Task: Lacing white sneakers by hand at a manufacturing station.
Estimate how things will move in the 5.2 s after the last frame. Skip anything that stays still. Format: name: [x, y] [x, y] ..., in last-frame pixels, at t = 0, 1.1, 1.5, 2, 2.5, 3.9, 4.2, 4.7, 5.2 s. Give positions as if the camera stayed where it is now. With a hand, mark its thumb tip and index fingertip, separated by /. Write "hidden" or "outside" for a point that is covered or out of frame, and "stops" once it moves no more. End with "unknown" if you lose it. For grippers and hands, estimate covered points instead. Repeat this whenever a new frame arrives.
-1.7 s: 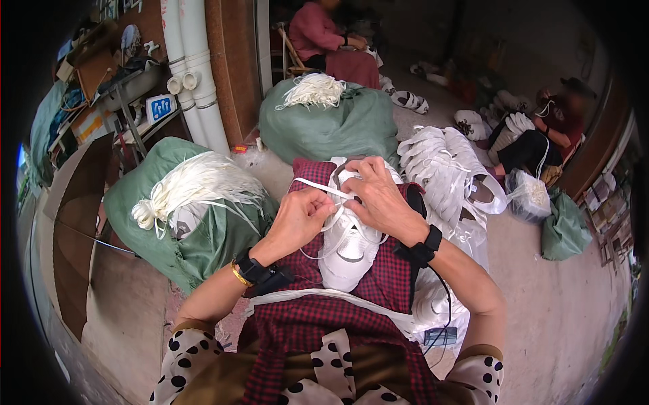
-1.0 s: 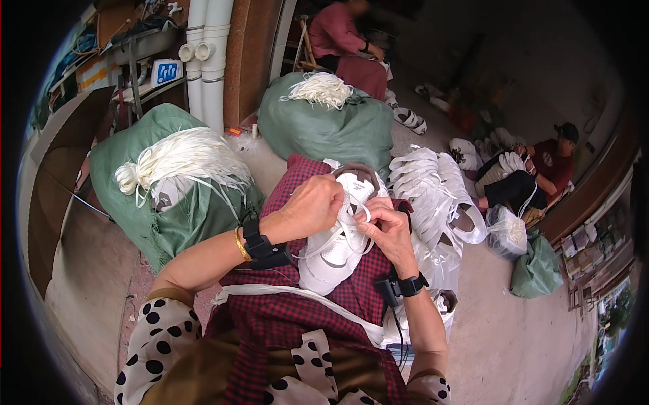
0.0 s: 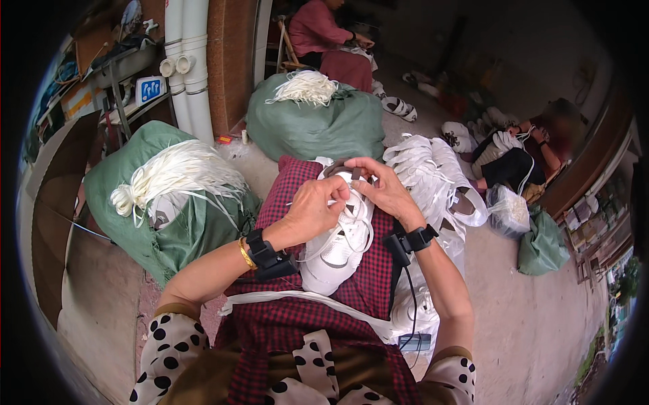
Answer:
white shoelace: [351, 215] [340, 221] [344, 210] [359, 209] [348, 218] [348, 216] [347, 214] [343, 206] [327, 199]
left hand: [339, 204]/[342, 195] [337, 211]/[366, 176] [341, 209]/[366, 171] [322, 180]/[333, 167] [320, 216]/[325, 208] [325, 210]/[320, 210] [321, 196]/[320, 194] [314, 190]/[315, 182] [231, 157]/[227, 160]
right hand: [353, 187]/[349, 167] [362, 216]/[365, 186] [401, 201]/[404, 188] [456, 233]/[458, 226] [377, 202]/[381, 209] [387, 205]/[386, 218] [383, 205]/[379, 210] [374, 207]/[364, 190] [371, 205]/[361, 196]

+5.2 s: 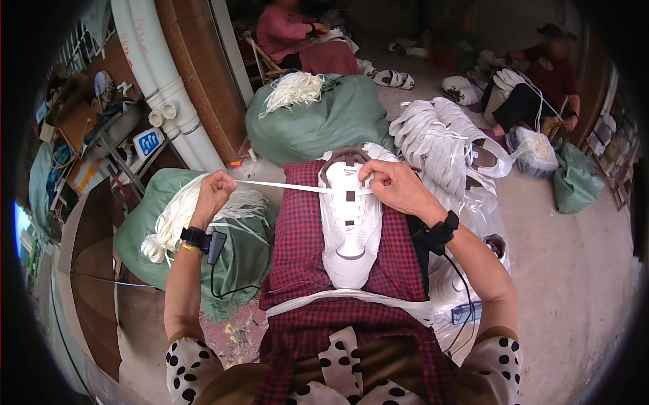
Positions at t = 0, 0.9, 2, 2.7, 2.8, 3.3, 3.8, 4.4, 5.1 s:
white shoelace: [335, 193] [350, 197] [316, 204] [353, 206] [354, 206] [353, 207] [353, 207] [351, 210] [342, 206]
left hand: [236, 182]/[232, 186] [302, 208]/[302, 203] [127, 202]/[123, 190] [324, 192]/[328, 185] [325, 193]/[328, 187] [323, 197]/[325, 191] [323, 192]/[332, 184] [329, 195]/[324, 195] [329, 113]/[340, 114]
right hand: [377, 187]/[366, 181] [390, 193]/[384, 187] [569, 181]/[567, 170] [376, 192]/[378, 189] [376, 192]/[378, 188] [371, 193]/[372, 184] [377, 184]/[365, 175] [368, 187]/[378, 186] [363, 108]/[356, 128]

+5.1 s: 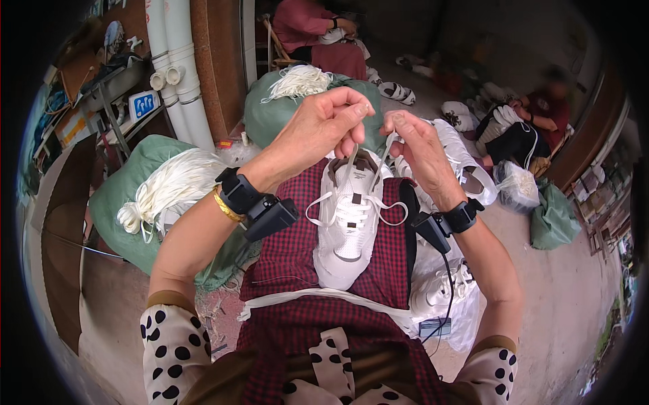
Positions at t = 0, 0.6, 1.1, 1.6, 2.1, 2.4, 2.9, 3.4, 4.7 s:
white shoelace: [354, 207] [360, 197] [356, 194] [353, 193] [354, 192] [355, 198] stops
left hand: [365, 115]/[372, 118] [360, 153]/[364, 150] [276, 174]/[279, 153] [292, 179]/[298, 173] [252, 171]/[253, 165] [299, 162]/[304, 157] [322, 177]/[325, 171] [324, 182]/[326, 180] [326, 186]/[326, 182]
right hand: [394, 118]/[381, 136] [383, 148]/[374, 158] [435, 195]/[435, 184] [420, 195]/[416, 189] [476, 192]/[472, 188] [412, 189]/[412, 184] [380, 192]/[381, 189] [379, 190]/[373, 177] [364, 183]/[374, 178]

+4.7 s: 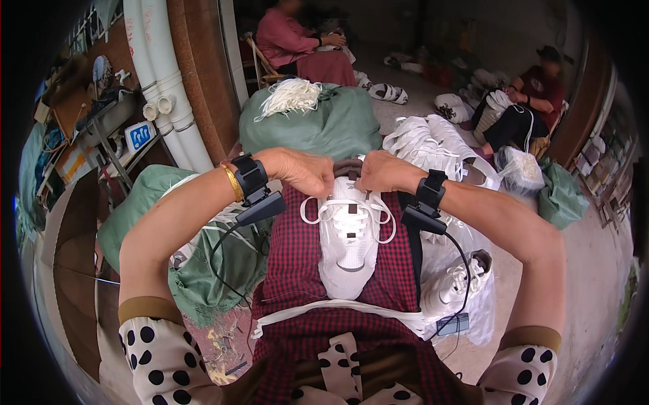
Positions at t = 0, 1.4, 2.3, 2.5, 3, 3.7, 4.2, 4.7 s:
white sneaker upper: [349, 229] [346, 231] [432, 226] [465, 241] [361, 193] [349, 261] [345, 280] [345, 280]
white shoelace: [351, 210] [358, 215] [468, 185] [505, 206] [378, 167] hidden hidden hidden
white sneaker upper: hidden hidden [347, 229] [335, 173] [221, 202] [347, 199] [347, 220] [355, 217]
left hand: [324, 198]/[324, 194] [310, 206]/[313, 196] [344, 178]/[343, 176] [282, 124]/[283, 119] [214, 155]/[230, 150] [333, 149]/[328, 153] [348, 166]/[336, 165] [326, 249]/[324, 239]
right hand: [361, 190]/[372, 184] [351, 187]/[357, 178] [445, 135]/[429, 148] [461, 155]/[445, 166] [374, 123]/[381, 143] [395, 190]/[388, 172] [361, 236]/[378, 183] [379, 309]/[379, 303]

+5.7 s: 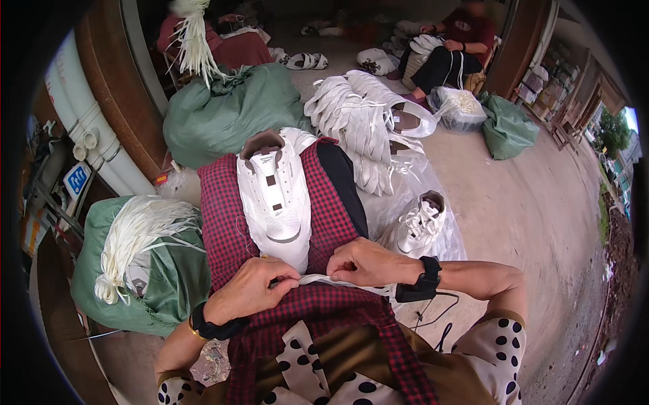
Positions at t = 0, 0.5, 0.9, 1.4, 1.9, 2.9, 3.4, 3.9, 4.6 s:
white shoelace: [315, 277] [316, 273] [316, 238] [280, 174] [346, 268] [309, 198] stops
left hand: [296, 284]/[297, 276] [302, 280]/[300, 276] [281, 247]/[284, 260] [98, 196]/[107, 220] [328, 260]/[317, 261] [284, 225]/[286, 205] [283, 225]/[284, 201] stops
right hand: [340, 279]/[337, 276] [336, 268]/[335, 268] [346, 220]/[355, 223] [458, 167]/[463, 171] [366, 212]/[350, 202] [300, 203]/[302, 199] [297, 202]/[299, 198] [296, 202]/[300, 199] [296, 208]/[298, 202]

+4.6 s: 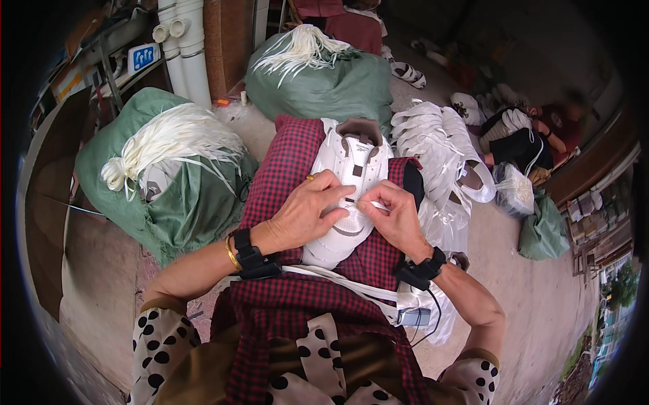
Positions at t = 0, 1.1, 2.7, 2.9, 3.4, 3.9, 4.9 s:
white shoelace: [371, 205] [337, 196] [354, 197] [341, 189] [337, 185] [349, 197] [346, 195]
left hand: [343, 214]/[354, 193] [277, 182]/[274, 181] [176, 133]/[185, 127] unknown
right hand: [359, 207]/[363, 202] [362, 209]/[364, 194] [494, 276]/[496, 276] [516, 294]/[516, 296] [549, 307]/[552, 302] [401, 186]/[402, 183] [360, 198]/[363, 196]

